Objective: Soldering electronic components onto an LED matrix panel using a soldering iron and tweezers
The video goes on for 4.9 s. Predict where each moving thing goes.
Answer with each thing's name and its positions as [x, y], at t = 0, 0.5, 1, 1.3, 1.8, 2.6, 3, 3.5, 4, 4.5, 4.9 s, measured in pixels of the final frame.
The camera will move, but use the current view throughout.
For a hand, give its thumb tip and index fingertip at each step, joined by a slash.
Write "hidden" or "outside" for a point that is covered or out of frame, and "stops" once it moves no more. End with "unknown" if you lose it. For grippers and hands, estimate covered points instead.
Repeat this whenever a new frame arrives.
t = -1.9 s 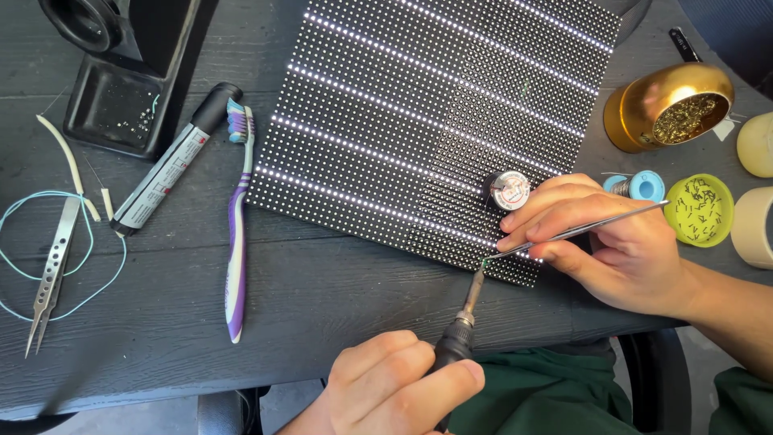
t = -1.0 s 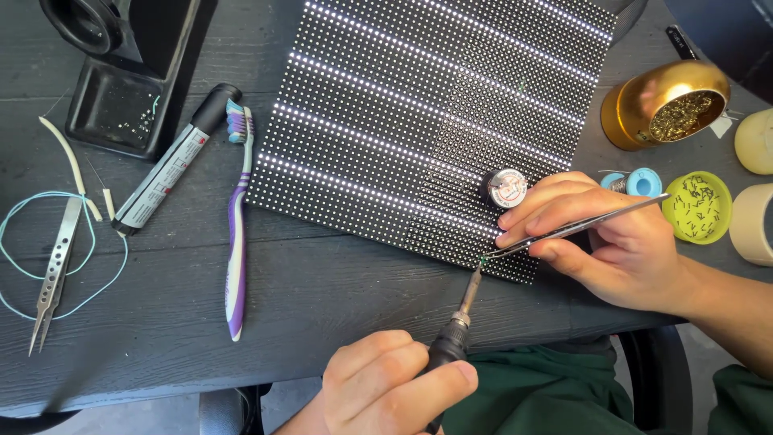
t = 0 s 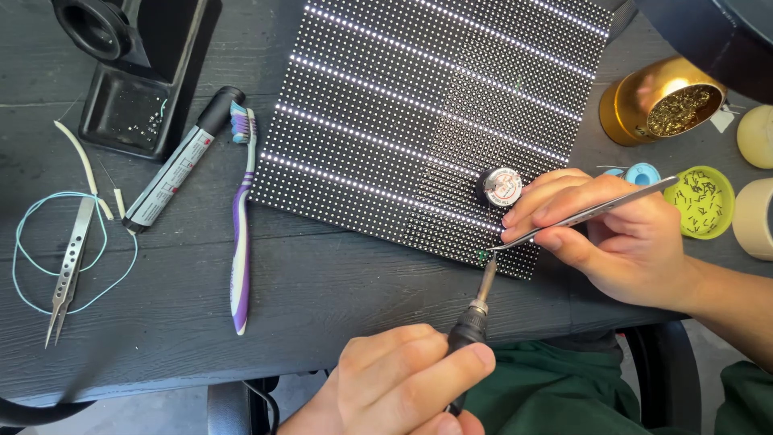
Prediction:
black soldering iron: [465, 340] [458, 345] [455, 350] [455, 347] [455, 340] [454, 340] [453, 341] [440, 342] [441, 338] stops
left hand: [466, 416]/[477, 356] [460, 427]/[470, 359] [437, 381]/[464, 369] [442, 384]/[463, 367] [446, 416]/[462, 354] [447, 414]/[464, 358] [435, 421]/[455, 362] [415, 391]/[441, 363] [419, 391]/[424, 401] [409, 395]/[437, 363] [416, 396]/[424, 391]

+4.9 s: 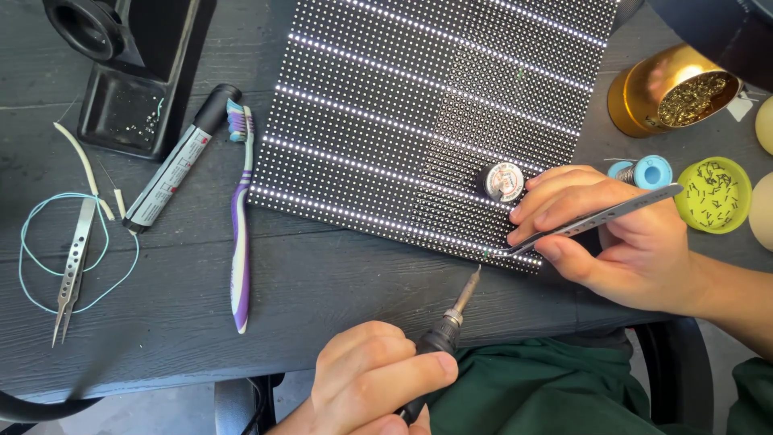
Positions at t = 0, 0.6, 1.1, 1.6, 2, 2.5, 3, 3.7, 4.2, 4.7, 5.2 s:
black soldering iron: [435, 343] [435, 343] [434, 342] [431, 343] [431, 343] [454, 345] stops
left hand: [411, 405]/[418, 403] [411, 405]/[418, 403] [408, 394]/[418, 404] [406, 411]/[418, 403] [408, 406]/[420, 406] outside/[464, 364] [461, 434]/[471, 367] [459, 433]/[471, 366] [459, 433]/[469, 363] [447, 374]/[471, 371] [442, 380]/[471, 367]
right hand: [543, 243]/[543, 227] [540, 244]/[541, 228] [541, 234]/[544, 227] [545, 233]/[545, 225] [545, 233]/[542, 222] [541, 236]/[539, 225] [542, 237]/[540, 226] [539, 240]/[538, 229] [538, 243]/[538, 232] [534, 247]/[532, 237] [536, 248]/[531, 237]

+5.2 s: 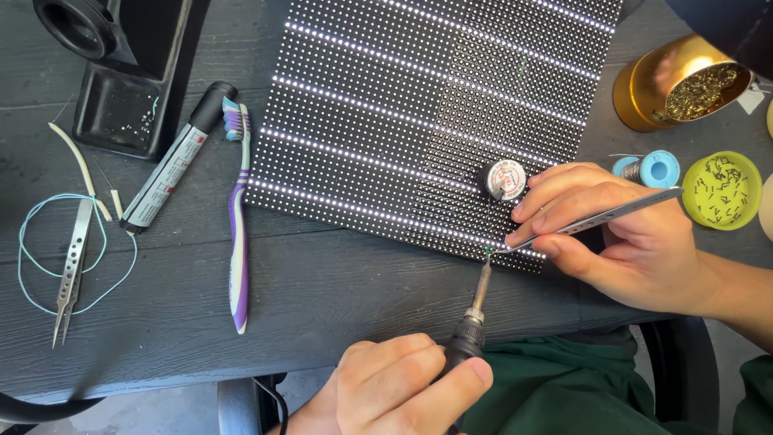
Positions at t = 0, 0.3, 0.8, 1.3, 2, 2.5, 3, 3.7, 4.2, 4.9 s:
black soldering iron: [463, 347] [461, 347] [436, 346] [453, 249] [429, 273] [431, 360] [400, 359] [449, 378] [427, 307] [438, 302]
curved-tip metal tweezers: [592, 221] [594, 219] [608, 198] [623, 196] [649, 186] [612, 201] [714, 186] [743, 234] [716, 330] [727, 344]
blue solder wire spool: [647, 169] [647, 169] [647, 169] [647, 169] [647, 169] [647, 169] [648, 185] [649, 207] [606, 287] [610, 299]
left hand: [446, 379]/[476, 366] [448, 380]/[473, 369] [419, 422]/[435, 366] [524, 274]/[511, 254] [467, 303]/[463, 292] [396, 429]/outside [352, 403]/[328, 421] [441, 385]/[418, 364] [401, 304]/[387, 300] [401, 294]/[395, 292]
right hand: [543, 242]/[538, 231] [545, 240]/[543, 228] [563, 221]/[561, 209] [580, 228]/[578, 215] [594, 206]/[592, 193] [566, 222]/[564, 213] [658, 199]/[619, 196] [669, 228]/[691, 187] [613, 293]/[656, 271] [612, 308]/[658, 288]

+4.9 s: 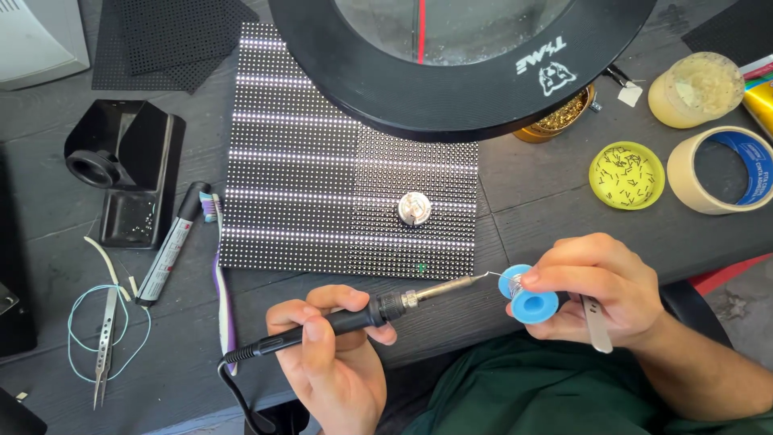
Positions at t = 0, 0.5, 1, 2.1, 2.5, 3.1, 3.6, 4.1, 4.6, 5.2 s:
black soldering iron: [348, 321] [348, 321] [346, 321] [255, 343] [166, 370] [174, 386] [158, 400] [158, 401] [157, 404] [152, 412]
curved-tip metal tweezers: [593, 314] [591, 312] [589, 312] [525, 244] [499, 217] [439, 224] [425, 225] [439, 233] [435, 232] [419, 231]
blue solder wire spool: [528, 296] [526, 295] [524, 293] [504, 187] stops
left hand: [313, 319]/[315, 319] [313, 319]/[314, 320] [313, 320]/[314, 320] [229, 378]/[202, 322] [126, 399]/[141, 337] [130, 426]/[142, 392] [128, 431]/[140, 395] [135, 427]/[143, 396] [140, 427]/[144, 396] [145, 425]/[141, 399]
right hand: [509, 302]/[530, 278] [511, 300]/[532, 276] [508, 303]/[530, 277] [497, 219]/[522, 149] [491, 217]/[461, 223] [421, 238]/[416, 233] [411, 236]/[410, 237] [422, 243]/[424, 250] [417, 239]/[421, 247] [401, 237]/[404, 247]

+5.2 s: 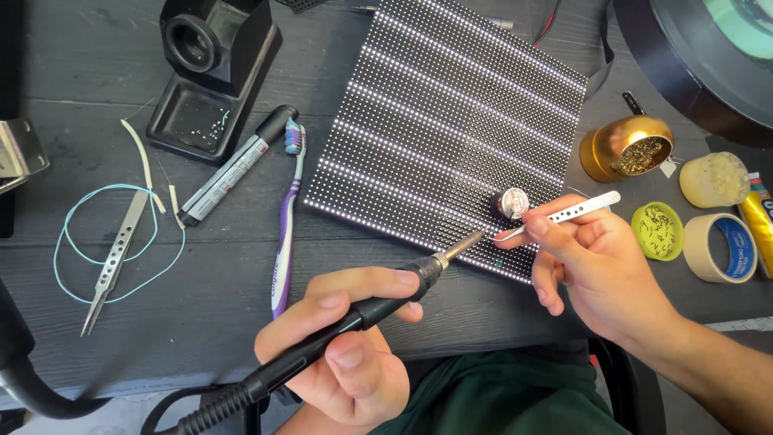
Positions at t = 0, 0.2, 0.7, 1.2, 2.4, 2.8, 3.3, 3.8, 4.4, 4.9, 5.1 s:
black soldering iron: [348, 324] [394, 314] [464, 216] [482, 212] [484, 220] [480, 224] [441, 270] [420, 292] [452, 330] [466, 334] [467, 333]
curved-tip metal tweezers: [557, 217] [570, 219] [600, 221] [589, 219] [584, 229] [593, 228] [591, 216] [567, 223] [561, 225] [566, 230] [565, 230]
left hand: [340, 337]/[331, 307] [396, 346]/[384, 331] [512, 236]/[499, 217] [525, 234]/[511, 230] [523, 243]/[514, 239] [527, 247]/[515, 243] [443, 338]/[423, 304] [403, 336]/[376, 295] [424, 344]/[468, 366] [443, 355]/[473, 372] [443, 350]/[483, 356]
right hand: [535, 219]/[527, 231] [543, 222]/[540, 232] [571, 224]/[567, 226] [565, 228]/[553, 221] [560, 237]/[551, 233] [568, 236]/[558, 233] [558, 233]/[552, 223] [536, 243]/[534, 233] [534, 243]/[528, 237] [532, 246]/[522, 251] [531, 250]/[522, 251]

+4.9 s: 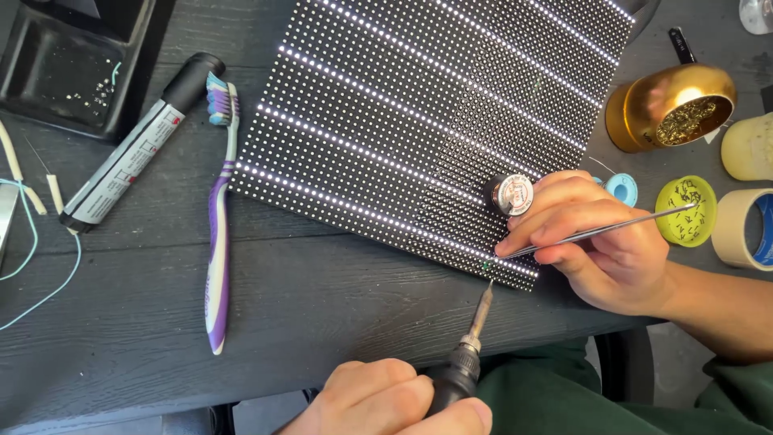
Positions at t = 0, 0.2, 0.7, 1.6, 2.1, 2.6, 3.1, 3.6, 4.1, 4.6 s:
black soldering iron: [453, 387] [455, 385] [457, 377] [471, 365] [475, 364] [474, 362] [467, 361] [462, 361] [462, 363] [485, 364]
left hand: [421, 419]/outside [421, 411]/[475, 420] [423, 401]/[478, 420] [447, 388]/[500, 382] [480, 433]/[499, 380] outside/[493, 383] [451, 408]/[490, 392] [451, 393]/[491, 388] [464, 426]/[486, 386] [480, 395]/[510, 383]
right hand: [548, 253]/[533, 254] [548, 257]/[533, 253] [549, 254]/[537, 251] [554, 258]/[536, 253] [554, 260]/[536, 255] [552, 260]/[530, 255] [552, 258]/[535, 253] [551, 257]/[531, 255] [553, 254]/[545, 243] [563, 248]/[556, 235]

